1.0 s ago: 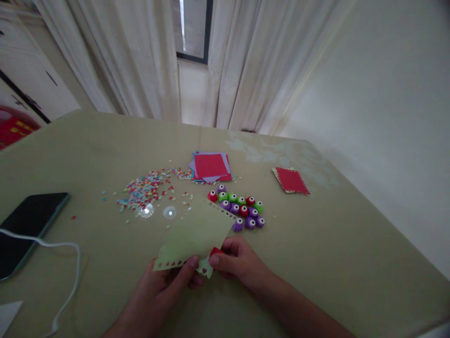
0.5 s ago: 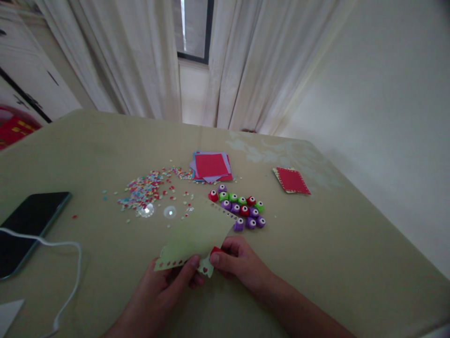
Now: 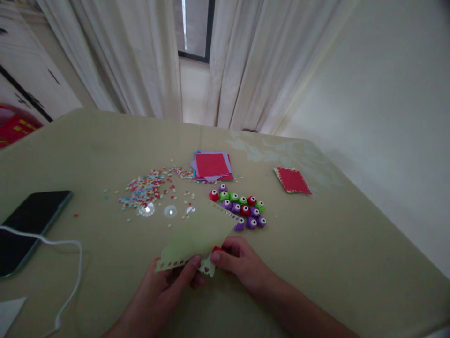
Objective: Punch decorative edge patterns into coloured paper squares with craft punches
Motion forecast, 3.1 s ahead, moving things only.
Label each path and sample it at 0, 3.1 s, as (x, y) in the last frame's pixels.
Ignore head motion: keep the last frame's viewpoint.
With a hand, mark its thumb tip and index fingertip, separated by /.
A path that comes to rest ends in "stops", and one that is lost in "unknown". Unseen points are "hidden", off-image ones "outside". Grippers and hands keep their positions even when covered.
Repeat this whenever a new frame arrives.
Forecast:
light green paper square: (196, 237) (155, 212)
left hand: (199, 257)/(199, 281) (167, 226)/(171, 251)
right hand: (212, 257)/(206, 265) (225, 228)/(219, 216)

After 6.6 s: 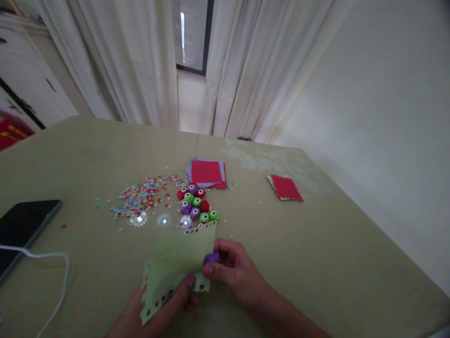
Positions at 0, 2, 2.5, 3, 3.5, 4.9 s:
light green paper square: (177, 263) (175, 252) (184, 244) (184, 243) (185, 244) (153, 236)
purple craft punch: (211, 259) (257, 212) stops
purple craft punch: hidden (209, 265) (208, 260) (207, 261) (207, 260) (243, 217)
left hand: (192, 278)/(193, 299) (184, 278)/(186, 287) (192, 263)/(189, 282) (194, 264)/(188, 283) (193, 264)/(189, 283) (165, 247)/(163, 290)
right hand: (202, 275)/(204, 262) (198, 295)/(211, 271) (204, 265)/(205, 268) (202, 266)/(205, 274) (203, 261)/(207, 272) (242, 216)/(242, 208)

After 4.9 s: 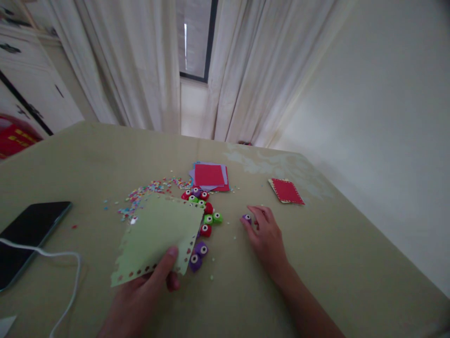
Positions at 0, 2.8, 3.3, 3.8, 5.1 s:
light green paper square: (160, 237) hidden (185, 253) stops
purple craft punch: (195, 262) (217, 254) (217, 259) stops
right hand: (244, 218)/(244, 210) (214, 261)/(215, 259) (213, 260)/(212, 265) (210, 263)/(211, 267) (210, 263)/(212, 270)

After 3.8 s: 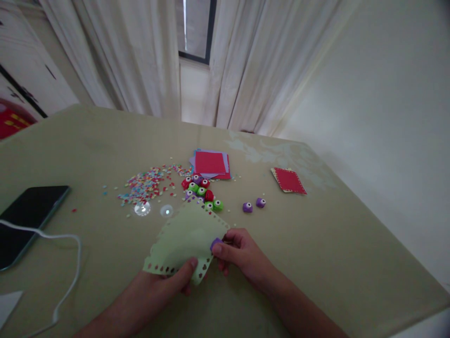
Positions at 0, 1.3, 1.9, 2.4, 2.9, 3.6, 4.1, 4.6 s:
light green paper square: (186, 238) (187, 237) (187, 238) (186, 237) (185, 239) (175, 231) (165, 231) (155, 231)
purple craft punch: (217, 246) (215, 247) (215, 247) (215, 247) (216, 247) (245, 224) (246, 215) (246, 215)
purple craft punch: (200, 243) (200, 243) (200, 243) (200, 243) (200, 243) (200, 243) (200, 243) (221, 239)
left hand: (195, 256)/(187, 283) (196, 254)/(187, 280) (197, 256)/(187, 281) (196, 255)/(189, 279) (196, 255)/(186, 285) (187, 245)/(177, 283) unknown
right hand: (211, 248)/(211, 252) (210, 248)/(212, 254) (209, 248)/(212, 254) (210, 247)/(212, 255) (210, 249)/(213, 254) (238, 225)/(239, 222) (198, 266)/(195, 238) (212, 238)/(213, 232)

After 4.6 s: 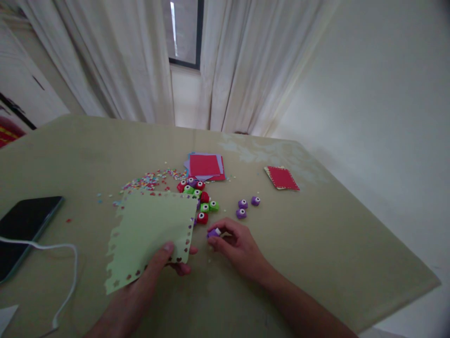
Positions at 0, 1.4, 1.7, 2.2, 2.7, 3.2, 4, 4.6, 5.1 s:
light green paper square: (152, 235) (177, 239) (178, 240) (178, 240) (178, 243) (178, 242) (180, 243) (181, 244) (171, 237)
purple craft punch: (214, 235) (213, 234) (214, 235) (214, 235) (214, 236) (214, 237) (215, 238) (215, 240) (227, 224)
left hand: (169, 242)/(180, 260) (191, 254)/(191, 279) (190, 260)/(189, 283) (192, 258)/(190, 289) (195, 259)/(188, 290) (194, 260)/(189, 286) (192, 259)/(189, 287) (195, 262)/(189, 282) (181, 256)/(182, 266)
right hand: (208, 237)/(209, 232) (215, 236)/(225, 229) (212, 236)/(222, 228) (210, 239)/(210, 234) (209, 240)/(208, 236) (209, 240)/(208, 239) (209, 240)/(208, 237) (208, 241)/(209, 237) (221, 227)/(222, 220)

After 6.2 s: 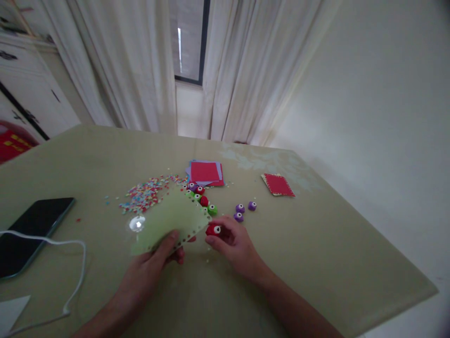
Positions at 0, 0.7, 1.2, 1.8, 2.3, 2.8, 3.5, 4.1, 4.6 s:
light green paper square: (171, 222) (179, 224) (182, 227) (176, 222) (179, 226) (181, 232) (184, 233) stops
left hand: (182, 232)/(181, 244) (183, 236)/(185, 245) (187, 238)/(188, 255) (183, 235)/(180, 255) (186, 236)/(188, 247) (188, 242)/(187, 263) (189, 243)/(188, 267) (190, 247)/(187, 270) (191, 244)/(189, 267)
right hand: (205, 238)/(208, 223) (204, 249)/(215, 216) (203, 251)/(213, 218) (207, 245)/(214, 219) (205, 244)/(214, 219) (206, 244)/(208, 230) (207, 242)/(209, 239) stops

